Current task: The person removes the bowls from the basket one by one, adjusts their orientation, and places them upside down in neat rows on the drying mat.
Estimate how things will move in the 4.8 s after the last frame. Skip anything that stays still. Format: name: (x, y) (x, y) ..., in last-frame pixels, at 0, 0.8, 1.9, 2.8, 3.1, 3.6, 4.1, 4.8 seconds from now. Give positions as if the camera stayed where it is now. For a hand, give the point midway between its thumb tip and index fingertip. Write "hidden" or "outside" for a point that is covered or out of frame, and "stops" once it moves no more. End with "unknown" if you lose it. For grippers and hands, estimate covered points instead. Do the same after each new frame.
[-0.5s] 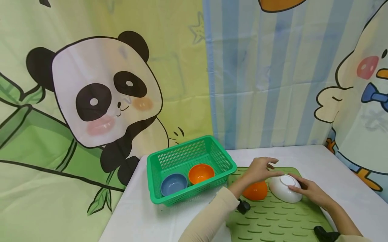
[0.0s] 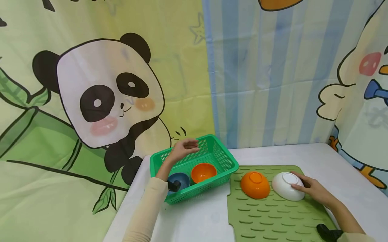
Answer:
blue bowl: (179, 182) (179, 182) (177, 184) (179, 183) (178, 182) (177, 175) (192, 166) (223, 181)
left hand: (198, 147) (183, 168) (179, 175) (178, 174) (177, 172) (173, 164) (184, 156) (213, 166)

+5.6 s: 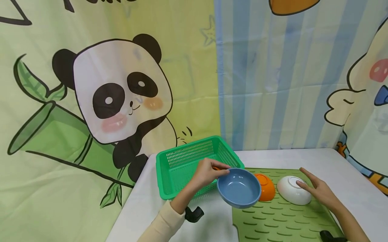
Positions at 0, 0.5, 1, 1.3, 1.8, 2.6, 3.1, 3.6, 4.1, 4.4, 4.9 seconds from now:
blue bowl: (239, 188) (240, 186) (245, 187) (246, 189) (245, 190) (252, 184) (250, 181) (250, 189) stops
left hand: (229, 171) (230, 170) (235, 170) (236, 171) (236, 173) (232, 167) (239, 179) (246, 196) (248, 197) (248, 196) (243, 192)
right hand: (300, 175) (279, 183) (258, 193) (257, 192) (256, 194) (259, 186) (260, 183) (259, 188) stops

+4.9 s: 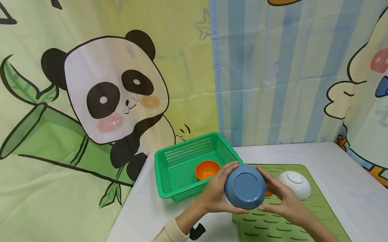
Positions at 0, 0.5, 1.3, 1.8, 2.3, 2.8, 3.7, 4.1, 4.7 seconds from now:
blue bowl: (246, 187) (250, 197) (265, 218) (268, 222) (269, 223) (269, 223) (265, 223) stops
left hand: (241, 190) (247, 197) (260, 219) (262, 224) (263, 225) (262, 226) (257, 211) (216, 147) (202, 147)
right hand: (258, 187) (258, 198) (270, 219) stops

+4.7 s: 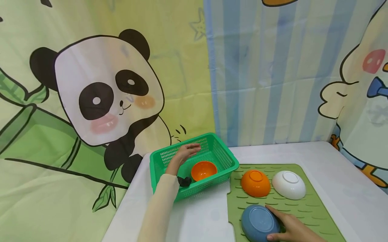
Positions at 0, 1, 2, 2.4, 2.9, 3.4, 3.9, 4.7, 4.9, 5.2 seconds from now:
orange bowl: (204, 172) (204, 172) (202, 168) (201, 163) (205, 157) (219, 171) (232, 196) (242, 207) (241, 204) (245, 203)
left hand: (198, 147) (198, 164) (197, 162) (194, 157) (197, 151) (213, 159) (229, 179) (239, 187) (238, 185) (241, 185)
right hand: (266, 222) (266, 222) (265, 222) (265, 221) (265, 222) (265, 221) (265, 221) (267, 218) (268, 209) (267, 211)

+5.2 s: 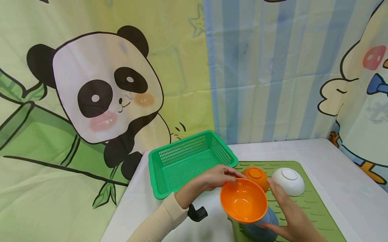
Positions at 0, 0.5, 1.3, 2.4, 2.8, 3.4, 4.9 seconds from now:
orange bowl: (244, 200) (247, 204) (247, 204) (249, 191) (248, 203) (252, 211) (309, 221)
left hand: (240, 182) (244, 183) (244, 185) (237, 174) (244, 205) (246, 212) unknown
right hand: (266, 208) (260, 211) (257, 212) (261, 193) (258, 195) (260, 199) (305, 212)

